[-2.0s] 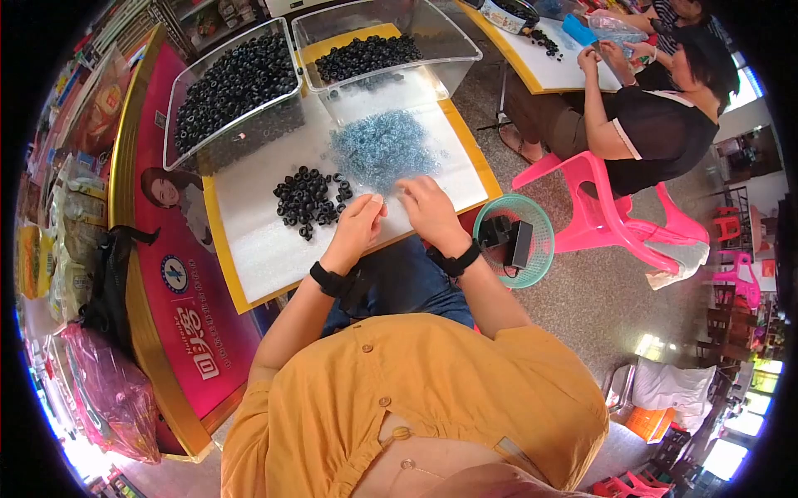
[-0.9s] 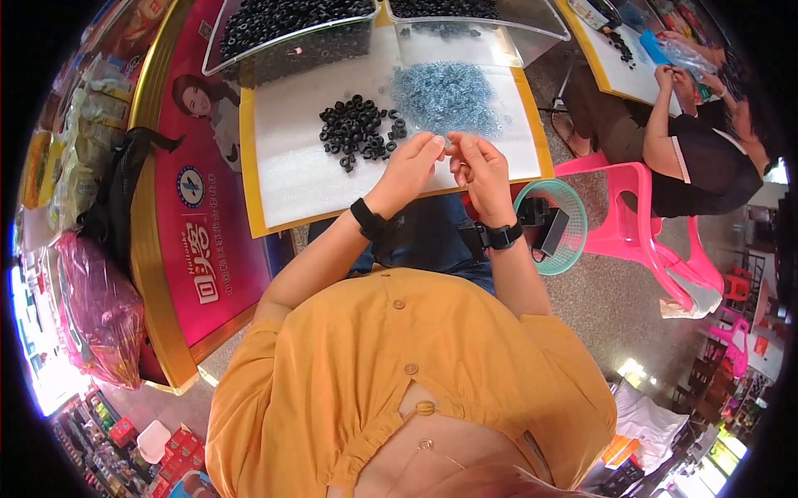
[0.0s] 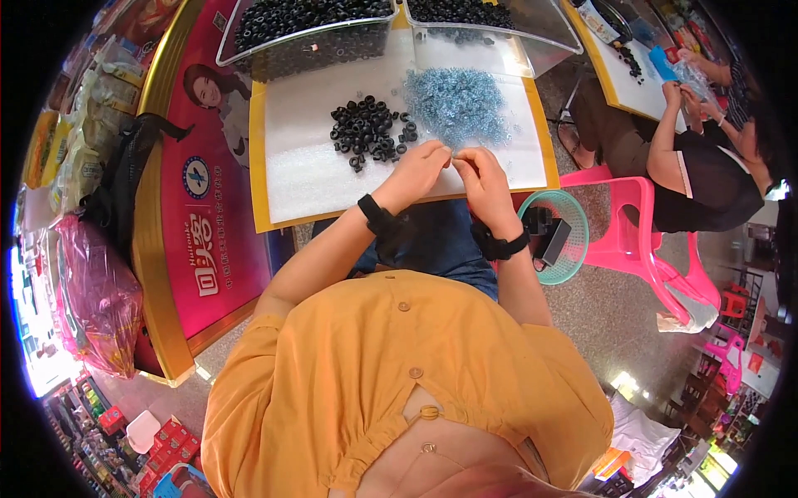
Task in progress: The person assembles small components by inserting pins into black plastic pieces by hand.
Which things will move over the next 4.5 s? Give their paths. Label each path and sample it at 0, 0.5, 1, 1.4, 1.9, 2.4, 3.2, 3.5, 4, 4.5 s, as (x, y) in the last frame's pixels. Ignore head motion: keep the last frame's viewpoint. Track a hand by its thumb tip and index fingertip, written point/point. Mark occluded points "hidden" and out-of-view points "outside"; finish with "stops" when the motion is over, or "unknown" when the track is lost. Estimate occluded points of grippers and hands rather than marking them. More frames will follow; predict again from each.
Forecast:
left hand: (446, 148)/(444, 165) (440, 147)/(439, 163) (455, 180)/(454, 178) (454, 165)/(459, 158) (456, 180)/(457, 178) (458, 183)/(460, 179) (438, 147)/(444, 128) (417, 129)/(423, 151) (391, 152)/(390, 178) (366, 158)/(367, 183)
right hand: (459, 161)/(462, 158) (482, 161)/(480, 153) (486, 178)/(482, 171) (507, 156)/(508, 139) (549, 139)/(550, 127) (552, 132)/(551, 127) (517, 128)/(461, 121) (432, 175)/(406, 146) (439, 180)/(442, 213) (438, 160)/(413, 176)

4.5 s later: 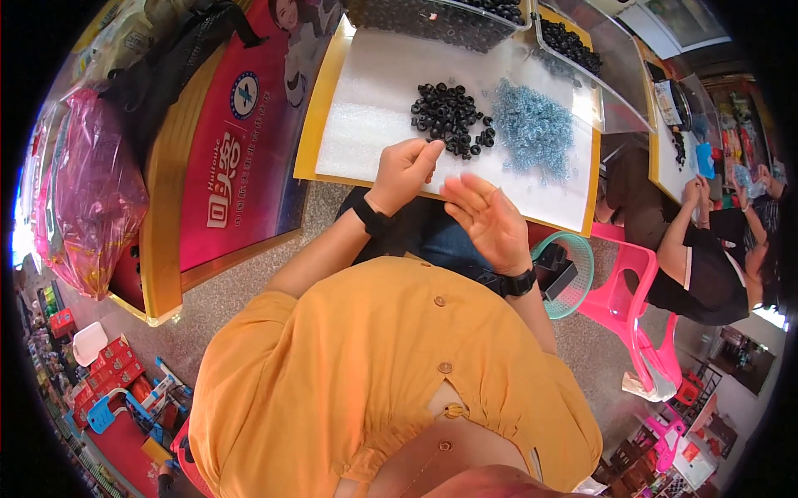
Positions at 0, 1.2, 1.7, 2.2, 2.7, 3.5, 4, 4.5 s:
black plastic ring cap: hidden hidden (498, 112) (502, 152) (490, 176) (485, 187) (467, 169) (470, 177)
left hand: (439, 145)/(429, 169) (465, 102)/(470, 103) (498, 106)/(501, 107) (494, 138)/(498, 159) (486, 167)/(476, 188) (478, 181)/(489, 183) (464, 175)/(470, 165) (465, 182)/(472, 172)
right hand: (505, 174)/(478, 181) (470, 220)/(470, 211) (556, 179)/(528, 167) (501, 161)/(507, 142) (487, 186)/(491, 166) (479, 196)/(485, 176) (501, 165)/(501, 164) (482, 121)/(484, 119)

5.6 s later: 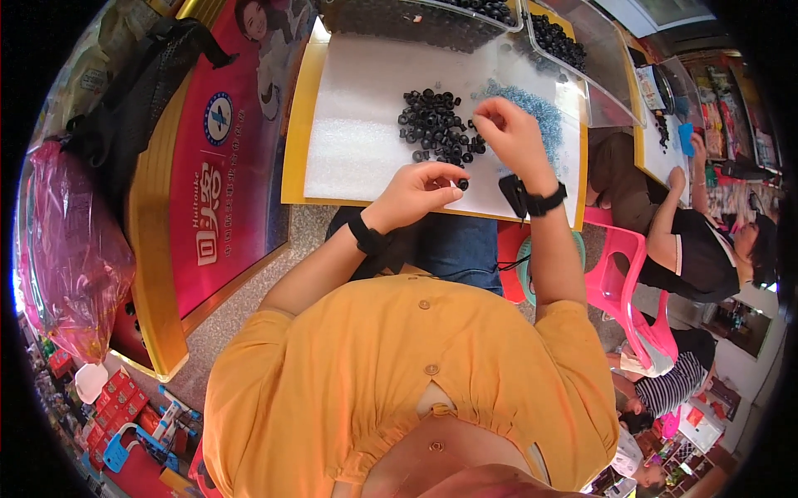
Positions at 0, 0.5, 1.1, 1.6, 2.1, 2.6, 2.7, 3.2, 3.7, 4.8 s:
black plastic ring cap: (463, 184) (458, 180) (460, 187) (456, 193) (453, 194) (456, 196) (456, 196) (452, 194) (448, 207) (455, 215)
left hand: (459, 193)/(467, 180) (457, 189)/(463, 175) (459, 192)/(465, 183) (453, 198)/(459, 187) (448, 200)/(455, 187) (451, 202)/(459, 191) (451, 202)/(459, 191) (448, 202)/(456, 190) (445, 216)/(453, 200) (453, 227)/(458, 206)
right hand: (481, 122)/(479, 114) (466, 185)/(467, 177) (476, 194)/(470, 186) (472, 201)/(467, 192) (456, 152)/(454, 146) (449, 145)/(443, 142) (448, 146)/(442, 142) (451, 151)/(451, 143) (438, 143)/(433, 136) (469, 237)/(474, 221)

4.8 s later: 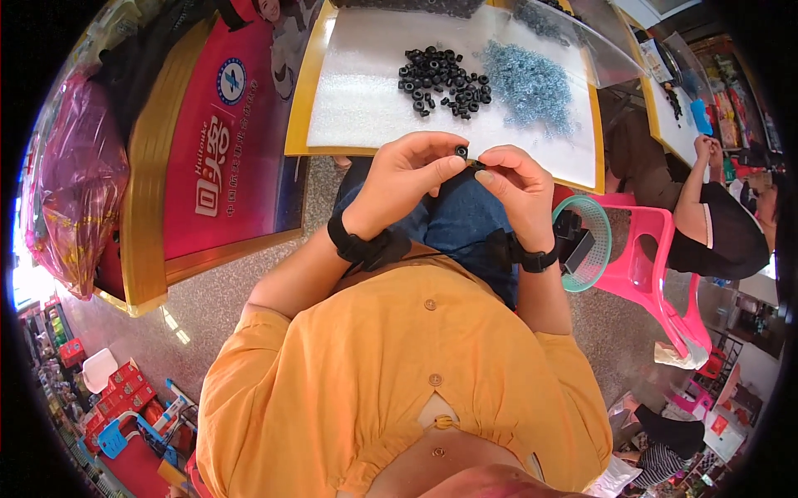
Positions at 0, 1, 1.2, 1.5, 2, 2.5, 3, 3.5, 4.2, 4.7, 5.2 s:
black plastic ring cap: (461, 152) (459, 151) (459, 153) (460, 153) (466, 165) (464, 168) (465, 176) (474, 186) stops
small black plastic sleeve: (478, 166) (470, 166) (470, 166) (470, 167) (478, 165) (446, 146) stops
left hand: (459, 162)/(464, 144) (457, 159)/(463, 145) (458, 159)/(463, 147) (459, 160)/(464, 146) (465, 177)/(464, 156) (459, 177)/(464, 156) (459, 185)/(465, 163) (466, 197)/(475, 175) stops
right hand: (479, 177)/(483, 158) (471, 177)/(472, 159) (472, 178)/(474, 158) (471, 178)/(474, 159) (482, 171)/(482, 158) (478, 177)/(478, 163) (481, 184)/(480, 171) (487, 191)/(486, 178) stops

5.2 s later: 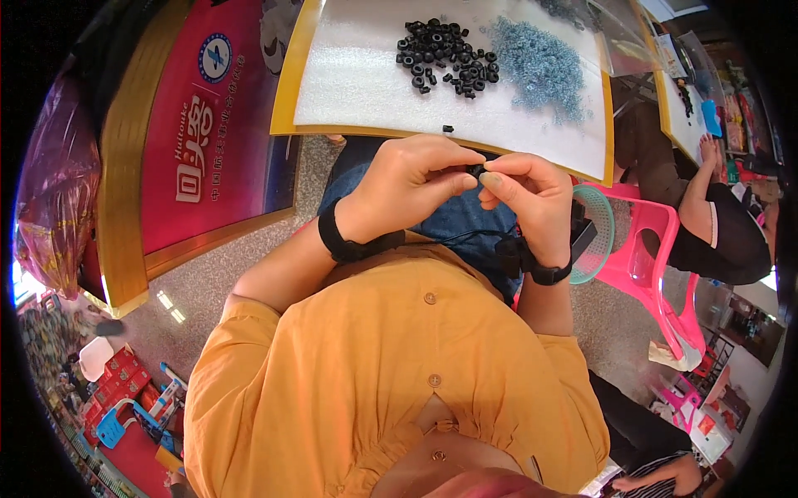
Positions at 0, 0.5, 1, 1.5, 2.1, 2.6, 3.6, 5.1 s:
left hand: (467, 179)/(479, 158) (468, 181)/(482, 160) (468, 187)/(481, 166) (466, 187)/(487, 163) (468, 190)/(487, 165) (471, 189)/(488, 162) (456, 140)/(462, 124) (464, 182)/(472, 172)
right hand: (492, 175)/(490, 165) (489, 170)/(473, 163) (485, 173)/(470, 171) (496, 176)/(467, 165) (494, 176)/(465, 165) (495, 177)/(471, 170) (472, 31)/(466, 24) (557, 132)/(557, 126)

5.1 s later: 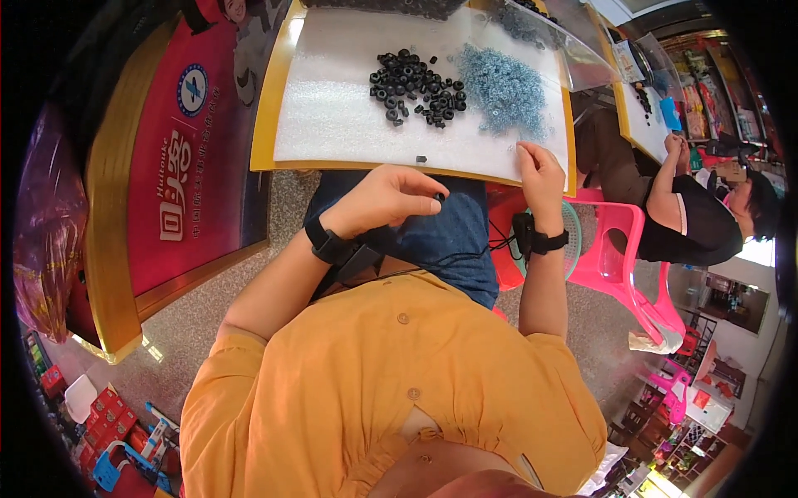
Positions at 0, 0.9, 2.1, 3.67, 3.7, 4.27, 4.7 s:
black plastic ring cap: (439, 198) (443, 187) (423, 159) (445, 193) (444, 192) (443, 194) (443, 202)
left hand: (439, 208)/(445, 197) (443, 199)/(449, 178) (426, 172)/(430, 154) (442, 204)/(449, 180) (441, 204)/(448, 180) (440, 205)/(446, 183) (439, 213)/(443, 192)
right hand: (522, 150)/(522, 144) (451, 197)/(451, 183) (440, 67)/(442, 61) (455, 200)/(458, 185) (455, 200)/(457, 186) (451, 202)/(455, 185) (455, 208)/(456, 192)

